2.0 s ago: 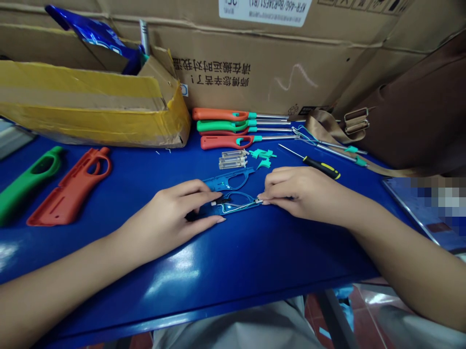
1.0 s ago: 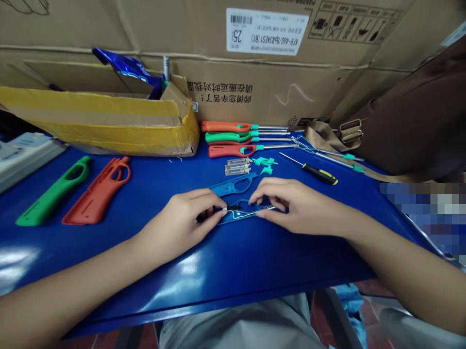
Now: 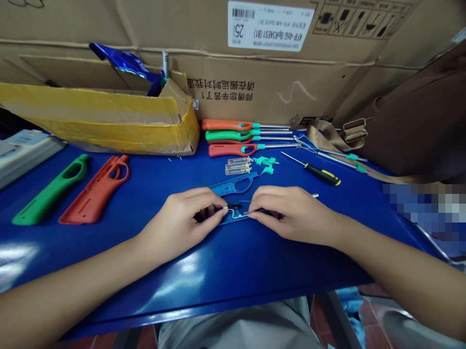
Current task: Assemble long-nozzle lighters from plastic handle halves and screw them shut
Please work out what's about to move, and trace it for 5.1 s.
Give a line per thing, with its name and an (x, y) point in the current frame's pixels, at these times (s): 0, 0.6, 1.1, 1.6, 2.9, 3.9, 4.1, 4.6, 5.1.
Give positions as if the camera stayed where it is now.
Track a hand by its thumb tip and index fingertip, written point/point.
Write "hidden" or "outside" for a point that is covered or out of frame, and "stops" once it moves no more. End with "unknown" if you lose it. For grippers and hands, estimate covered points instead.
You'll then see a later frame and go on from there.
metal nozzle tube with teal collar: (313, 196) (271, 210) hidden hidden (294, 214) hidden hidden hidden hidden
teal plastic trigger: (267, 171) (267, 171) (267, 171) (267, 171) (270, 179) (242, 210) (246, 204) (249, 214) (245, 216)
left hand: (226, 212)/(229, 212) (227, 220)/(233, 210) (231, 225)/(241, 213) (234, 227)/(241, 207) (229, 225)/(242, 208) (234, 217)/(235, 217) (234, 219)/(236, 210) (232, 219)/(237, 216) (232, 218)/(237, 215)
right hand: (252, 216)/(251, 220) (270, 209)/(273, 208) (250, 215)/(240, 210) (253, 215)/(243, 217) (264, 171)/(271, 172) (251, 217)/(247, 221) (258, 212)/(256, 216) (262, 220)/(261, 225) (257, 221)/(261, 228)

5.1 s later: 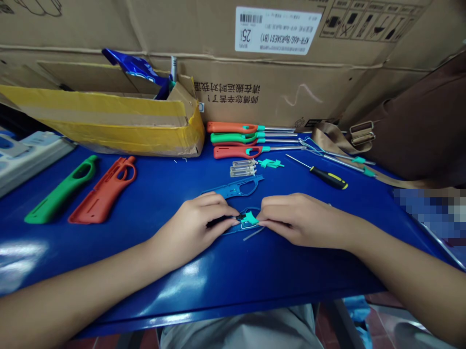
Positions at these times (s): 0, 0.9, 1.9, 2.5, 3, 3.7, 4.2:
left hand: (237, 220)/(243, 218) (232, 221)/(242, 219) (233, 221)/(242, 220) (232, 221)/(241, 221) (232, 222)/(239, 219) (231, 233)/(245, 222) (232, 234)/(244, 223)
right hand: (262, 224)/(266, 232) (262, 224)/(260, 229) (262, 224)/(261, 229) (261, 221)/(259, 228) (263, 222)/(257, 230) (251, 222)/(256, 228) (256, 233)/(249, 229)

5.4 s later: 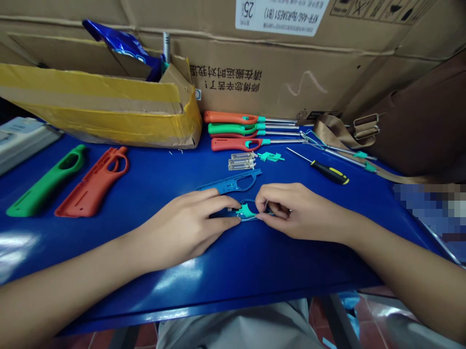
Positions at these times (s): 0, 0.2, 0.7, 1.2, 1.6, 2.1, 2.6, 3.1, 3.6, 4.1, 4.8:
blue handle half with igniter: (234, 213) (233, 213) (233, 212) (236, 213) (238, 211) (237, 215) (247, 210) (241, 217) (240, 214) (242, 210) (236, 217)
metal nozzle tube with teal collar: hidden hidden (329, 200) (331, 200) (283, 210) (283, 210) (283, 210) (332, 199) (333, 196) (341, 194) (327, 194)
teal plastic trigger: (245, 210) (245, 210) (245, 209) (246, 211) (251, 209) (251, 209) (251, 209) (268, 207) (266, 207) (257, 206) (252, 207)
clear gas tank: (241, 167) (241, 167) (241, 167) (241, 167) (241, 167) (241, 168) (268, 179) (247, 207) (237, 193) (237, 199) (236, 210)
left hand: (228, 227)/(242, 221) (229, 226)/(243, 222) (231, 223)/(240, 215) (233, 223)/(242, 213) (235, 226)/(243, 212) (226, 223)/(247, 213) (230, 227)/(259, 212) (241, 209)/(246, 199) (237, 200)/(239, 201) (239, 202)/(243, 210) (237, 207)/(243, 215)
right hand: (263, 214)/(265, 218) (260, 213)/(264, 219) (257, 218)/(243, 210) (255, 220)/(243, 205) (264, 177)/(249, 170) (262, 186)/(244, 172) (273, 181)/(276, 178) (249, 212)/(247, 207) (260, 217)/(257, 211) (262, 205)/(264, 208) (255, 208)/(255, 211)

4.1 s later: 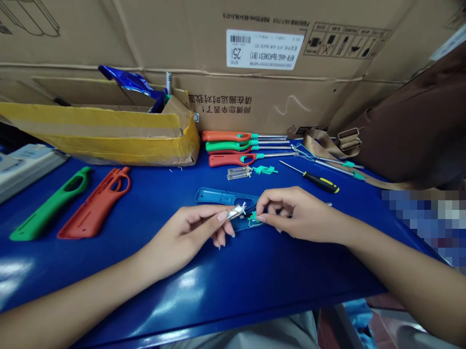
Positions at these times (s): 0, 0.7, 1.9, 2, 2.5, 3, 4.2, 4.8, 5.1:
blue handle half with igniter: (240, 224) (234, 231) stops
metal nozzle tube with teal collar: (328, 205) (316, 205) (314, 205) (314, 205) (314, 204) (311, 206) (309, 201) stops
clear gas tank: (234, 213) (233, 224) stops
left hand: (236, 216)/(240, 224) (234, 221)/(241, 229) (236, 222)/(241, 232) (235, 223)/(241, 232) (235, 222)/(243, 229) (236, 225)/(243, 232) (235, 225)/(243, 229) (234, 228)/(238, 240) (235, 226)/(238, 239)
right hand: (258, 218)/(260, 221) (251, 221)/(252, 224) stops

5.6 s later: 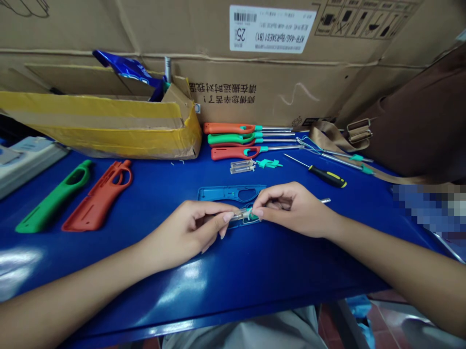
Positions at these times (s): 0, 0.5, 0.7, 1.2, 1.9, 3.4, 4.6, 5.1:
blue handle half with igniter: (237, 223) (237, 224) (237, 223) (237, 223) (237, 222) (230, 227) (230, 216) (230, 217)
metal nozzle tube with teal collar: (323, 201) (322, 201) (323, 201) (324, 201) (326, 201) (315, 202) hidden (331, 208)
clear gas tank: (237, 215) (238, 216) (238, 214) (238, 215) (237, 211) (231, 224) (230, 214) (229, 218)
left hand: (237, 216)/(246, 217) (238, 217)/(247, 218) (239, 215)/(247, 219) (239, 216)/(247, 217) (238, 211)/(239, 226) (227, 225)/(234, 222) (226, 223)/(230, 217) (225, 219)/(234, 219)
right hand: (251, 214)/(253, 217) (251, 214)/(252, 218) (251, 213)/(252, 216) (251, 213)/(252, 217) (253, 208)/(254, 211) (254, 226)/(239, 215) (260, 226)/(241, 212) (261, 239)/(236, 224)

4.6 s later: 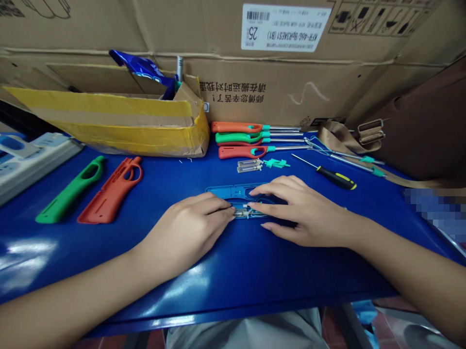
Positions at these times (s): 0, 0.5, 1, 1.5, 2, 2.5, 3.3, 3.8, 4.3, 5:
blue handle half with igniter: (237, 214) (238, 215) (237, 214) (236, 213) (237, 213) (237, 213) (246, 208) (245, 209) stops
metal nozzle tube with teal collar: hidden (341, 209) (342, 208) (339, 208) (339, 206) (288, 212) (295, 209) (294, 211) (295, 208) (290, 211)
left hand: (234, 220)/(237, 215) (233, 217)/(241, 217) (234, 217)/(242, 214) (233, 216)/(239, 213) (231, 216)/(238, 216) (230, 215)/(237, 214) (233, 222)/(257, 215) (234, 222)/(255, 215) (232, 216)/(236, 213) (223, 216)/(233, 205)
right hand: (267, 225)/(249, 211) (268, 238)/(243, 222) (267, 240)/(244, 215) (267, 243)/(241, 224) (268, 240)/(243, 222) (274, 217)/(251, 195) (272, 210)/(271, 214) (270, 213)/(269, 216) (272, 211)/(269, 213) (276, 196)/(269, 194)

